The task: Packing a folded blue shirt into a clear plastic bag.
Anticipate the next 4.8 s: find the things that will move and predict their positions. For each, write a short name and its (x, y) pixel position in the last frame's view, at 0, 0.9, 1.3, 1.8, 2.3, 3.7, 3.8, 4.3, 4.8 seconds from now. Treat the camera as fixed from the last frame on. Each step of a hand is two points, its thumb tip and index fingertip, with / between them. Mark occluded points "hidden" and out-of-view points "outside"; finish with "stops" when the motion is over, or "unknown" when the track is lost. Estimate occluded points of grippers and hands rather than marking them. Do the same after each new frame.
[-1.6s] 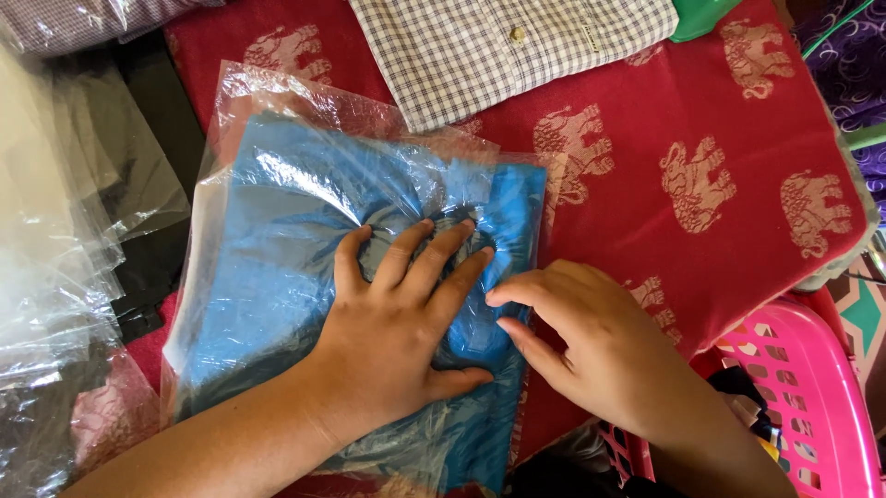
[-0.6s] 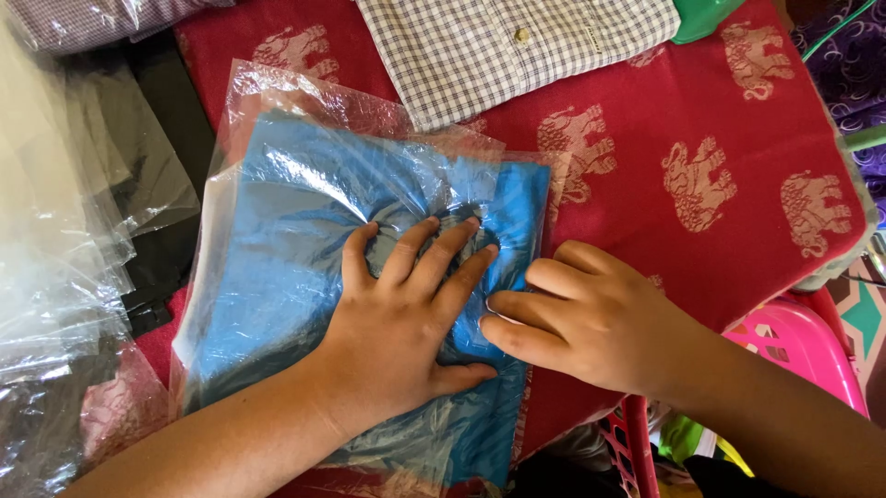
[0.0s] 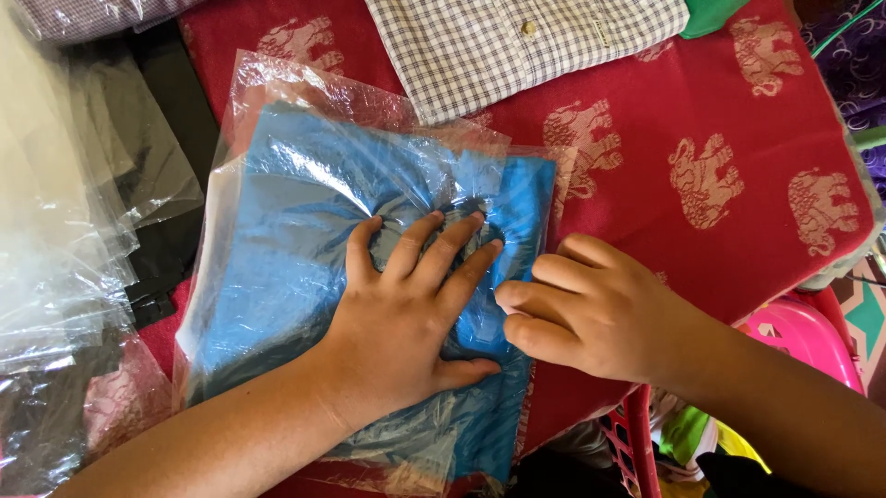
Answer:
right hand: (512, 321)/(522, 320) (515, 323)/(505, 285) (521, 335)/(508, 288) (526, 315)/(519, 267) (518, 317)/(516, 267) (520, 303)/(521, 263) (514, 307)/(517, 264) (518, 310)/(515, 277) (515, 316)/(514, 276)

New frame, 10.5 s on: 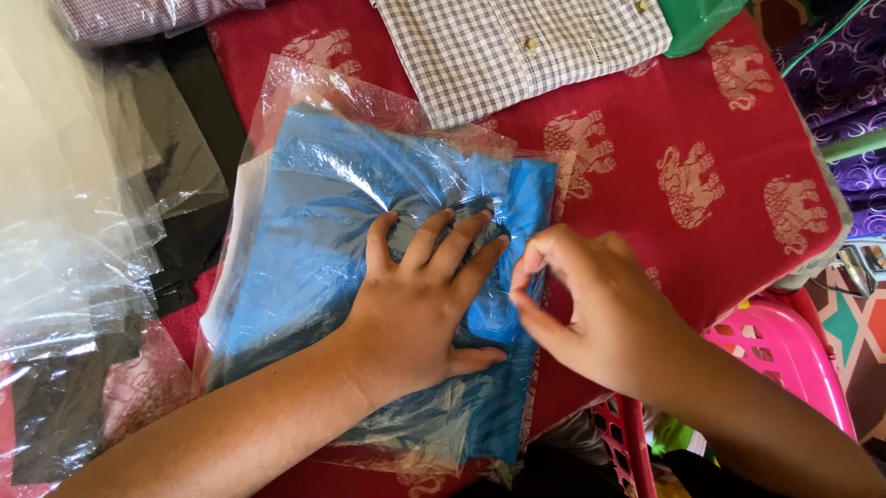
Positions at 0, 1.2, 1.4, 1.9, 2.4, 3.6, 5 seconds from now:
right hand: (519, 308)/(521, 280) (510, 303)/(517, 273) (513, 303)/(522, 275) (517, 305)/(532, 290) (519, 306)/(537, 293) (521, 316)/(511, 294) (520, 346)/(521, 337)

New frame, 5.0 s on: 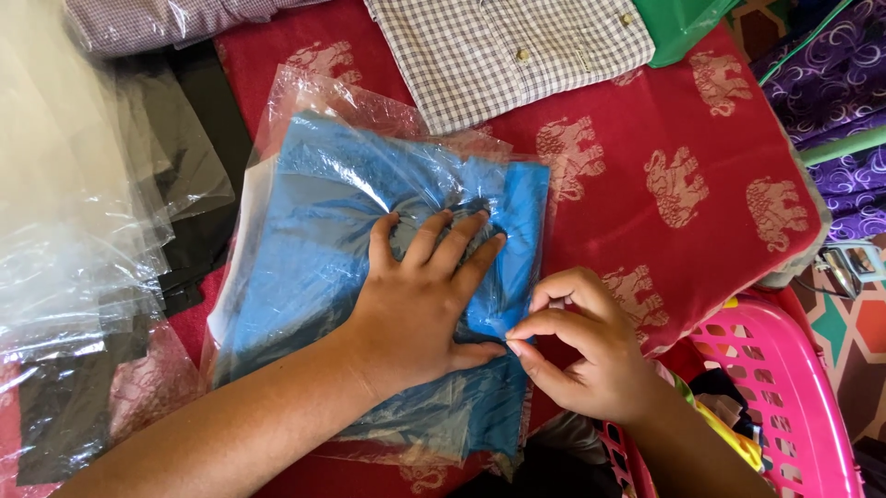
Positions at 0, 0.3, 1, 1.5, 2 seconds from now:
right hand: (514, 346)/(515, 337) (514, 348)/(516, 343) (514, 354)/(522, 359) (508, 322)/(519, 311) (500, 302)/(508, 289)

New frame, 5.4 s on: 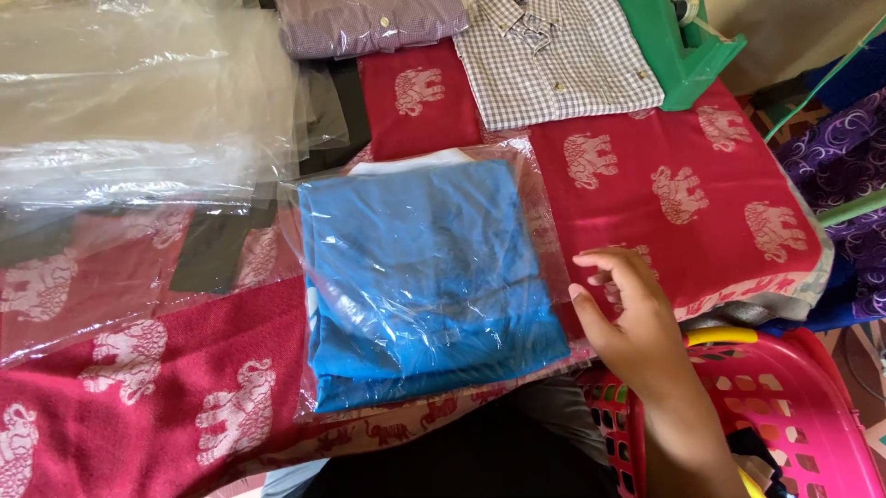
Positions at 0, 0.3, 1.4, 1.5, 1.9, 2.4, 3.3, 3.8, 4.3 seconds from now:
blue shirt in clear plastic bag: (426, 277) (426, 277) (421, 327) (421, 334) (421, 335) (415, 258) (412, 284) (422, 289) (421, 277)
right hand: (573, 290)/(572, 265) (583, 274)/(591, 239) (561, 390)/(533, 352) (562, 409)/(536, 372) (540, 378)/(502, 363) (510, 236)/(530, 235) (509, 206)/(525, 153) (350, 230)/(373, 224) (365, 184)/(371, 170)

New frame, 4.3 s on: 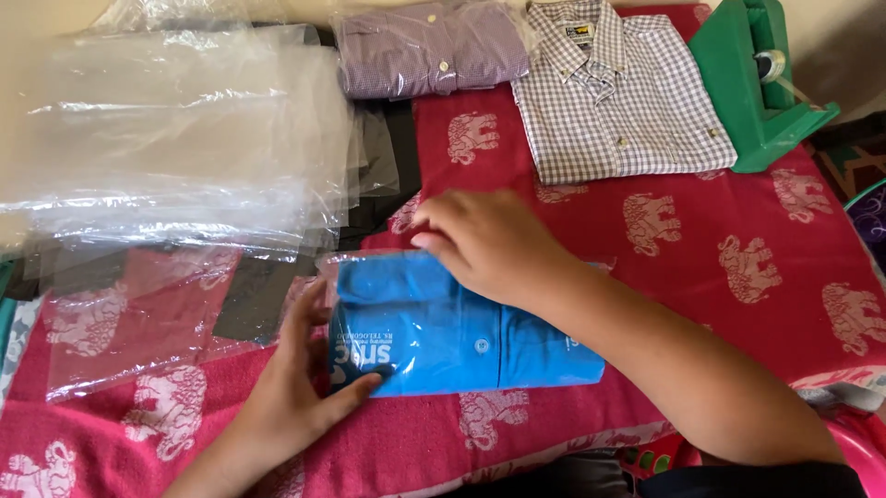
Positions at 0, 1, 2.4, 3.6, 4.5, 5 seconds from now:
right hand: (421, 242)/(427, 228) (462, 378)/(449, 280) (444, 397)/(425, 293) (463, 391)/(480, 256) stops

